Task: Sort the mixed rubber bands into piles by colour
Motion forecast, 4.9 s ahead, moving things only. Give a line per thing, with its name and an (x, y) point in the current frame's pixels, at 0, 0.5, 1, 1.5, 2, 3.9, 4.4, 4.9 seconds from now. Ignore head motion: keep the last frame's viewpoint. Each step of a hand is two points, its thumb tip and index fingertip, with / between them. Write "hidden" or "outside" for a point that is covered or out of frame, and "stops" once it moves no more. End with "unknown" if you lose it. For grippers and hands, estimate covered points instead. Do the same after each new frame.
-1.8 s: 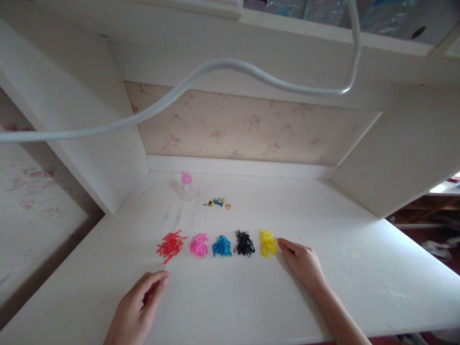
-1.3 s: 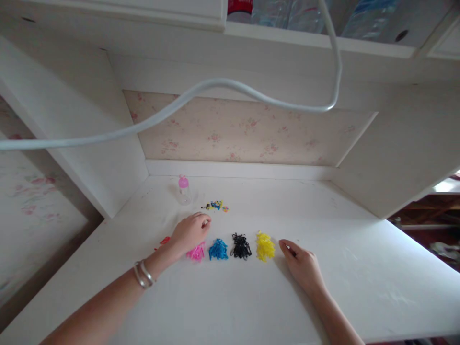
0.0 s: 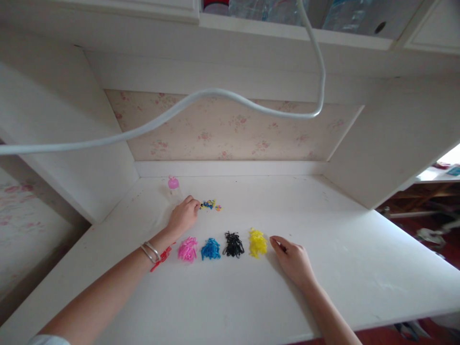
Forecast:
yellow rubber band: (200, 207) (237, 222) (263, 235) hidden hidden hidden hidden hidden
left hand: (199, 206)/(200, 208) (234, 220)/(234, 225) (262, 234)/(259, 232) (246, 223)/(246, 229) (164, 275)/(170, 284) unknown

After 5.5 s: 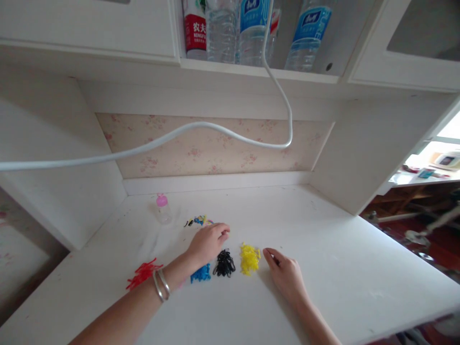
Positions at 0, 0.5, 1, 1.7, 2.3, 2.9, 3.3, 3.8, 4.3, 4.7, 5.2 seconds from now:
yellow rubber band: (230, 233) (258, 246) hidden hidden hidden hidden hidden hidden hidden hidden hidden
left hand: (226, 235)/(230, 233) (256, 243)/(260, 243) (218, 268)/(219, 271) (164, 322)/outside (164, 319)/outside (163, 319)/outside (163, 319)/outside (163, 318)/outside (164, 321)/outside (163, 319)/outside (168, 309)/(154, 335)
right hand: (267, 251)/(262, 254) (269, 250)/(264, 252) (268, 251)/(264, 254) (264, 246)/(263, 248) (215, 219)/(214, 220) (213, 219)/(214, 221) (216, 218)/(217, 219) (215, 221)/(213, 222) (216, 220)/(215, 220) (216, 220)/(215, 221) (210, 220)/(211, 223)

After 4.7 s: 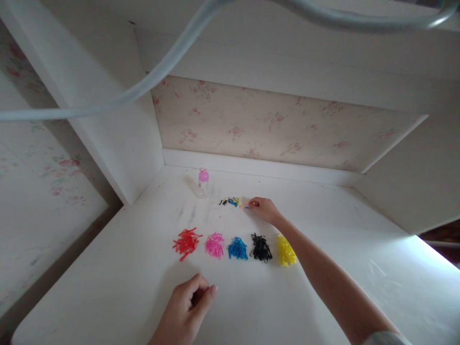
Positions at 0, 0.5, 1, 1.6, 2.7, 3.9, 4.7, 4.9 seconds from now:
pink rubber band: (249, 204) (247, 203) (237, 217) (226, 226) hidden hidden hidden hidden
left hand: (215, 286)/(203, 305) (220, 279)/(208, 297) (234, 219)/(235, 216) (227, 222)/(228, 224) (240, 227)/(239, 229) (278, 226)/(280, 228) (192, 283)/(195, 274) (191, 282)/(195, 275)
right hand: (251, 204)/(249, 205) (248, 204)/(246, 206) (239, 219)/(238, 223) (238, 221)/(238, 227) (264, 274)/(258, 280) (279, 286)/(271, 287) (252, 218)/(249, 219) (246, 210)/(245, 210)

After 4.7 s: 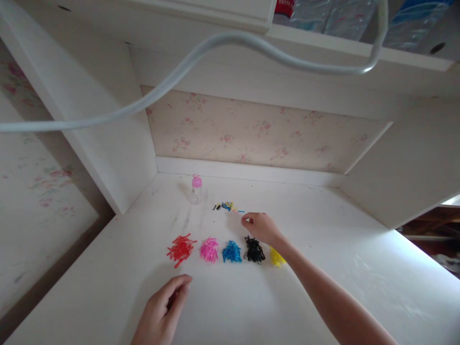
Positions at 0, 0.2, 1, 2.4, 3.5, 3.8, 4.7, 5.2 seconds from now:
blue rubber band: hidden hidden hidden hidden hidden hidden (230, 209) (238, 231)
left hand: (187, 288)/(190, 280) (186, 288)/(190, 281) (188, 287)/(194, 282) (190, 287)/(196, 284) (206, 286)/(208, 282) (225, 239)/(228, 240) (231, 212)/(228, 207) (233, 230)/(232, 234)
right hand: (245, 222)/(242, 223) (239, 214)/(239, 214) (244, 212)/(246, 216) (244, 215)/(244, 214) (295, 247)/(289, 247) (306, 266)/(301, 263) (308, 270)/(300, 269) (306, 269)/(299, 269)

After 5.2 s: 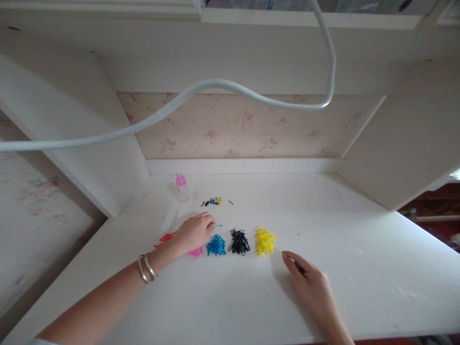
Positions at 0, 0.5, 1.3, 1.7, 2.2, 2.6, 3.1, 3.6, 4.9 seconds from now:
blue rubber band: (231, 202) (231, 202) (231, 202) (229, 204) (217, 236) hidden hidden hidden hidden
blue rubber band: (219, 225) (212, 236) hidden hidden hidden hidden hidden hidden hidden
left hand: (214, 224)/(214, 228) (211, 233)/(210, 242) (174, 275)/(180, 277) (174, 276)/(178, 284) (176, 278)/(180, 284) (179, 275)/(183, 282) (207, 223)/(209, 225) (214, 205)/(211, 200) (212, 204)/(211, 200)
right hand: (286, 257)/(282, 257) (285, 257)/(282, 256) (232, 204)/(232, 203) (229, 205)/(228, 209) (217, 233)/(215, 237) (236, 232)/(234, 239) (272, 259)/(269, 258) (270, 261)/(265, 262) (270, 261)/(264, 261)

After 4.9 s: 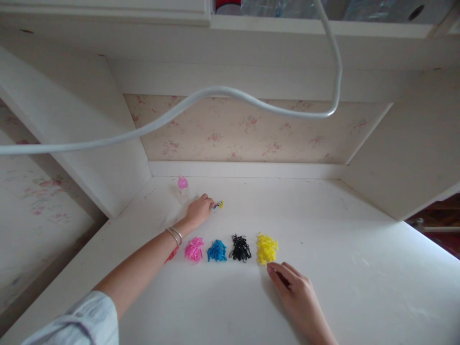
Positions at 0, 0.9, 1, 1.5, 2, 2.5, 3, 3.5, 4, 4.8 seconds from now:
blue rubber band: (214, 205) (213, 219) (215, 230) (214, 241) hidden hidden hidden hidden hidden hidden
blue rubber band: hidden hidden hidden hidden hidden hidden (212, 205) (220, 208) (216, 238) hidden
left hand: (214, 208)/(212, 203) (210, 217)/(211, 220) (213, 227)/(213, 232) (212, 236)/(208, 246) (174, 277)/(179, 280) (167, 283)/(171, 289) (168, 283)/(172, 291) (169, 284)/(174, 289) (170, 285)/(175, 290) (176, 275)/(179, 283)
right hand: (272, 270)/(266, 270) (271, 270)/(266, 270) (271, 270)/(266, 270) (270, 270)/(265, 270) (255, 237)/(252, 239) (214, 211)/(214, 212) (213, 206)/(214, 208) (221, 207)/(221, 212) (218, 234)/(217, 240) (239, 240)/(238, 249)

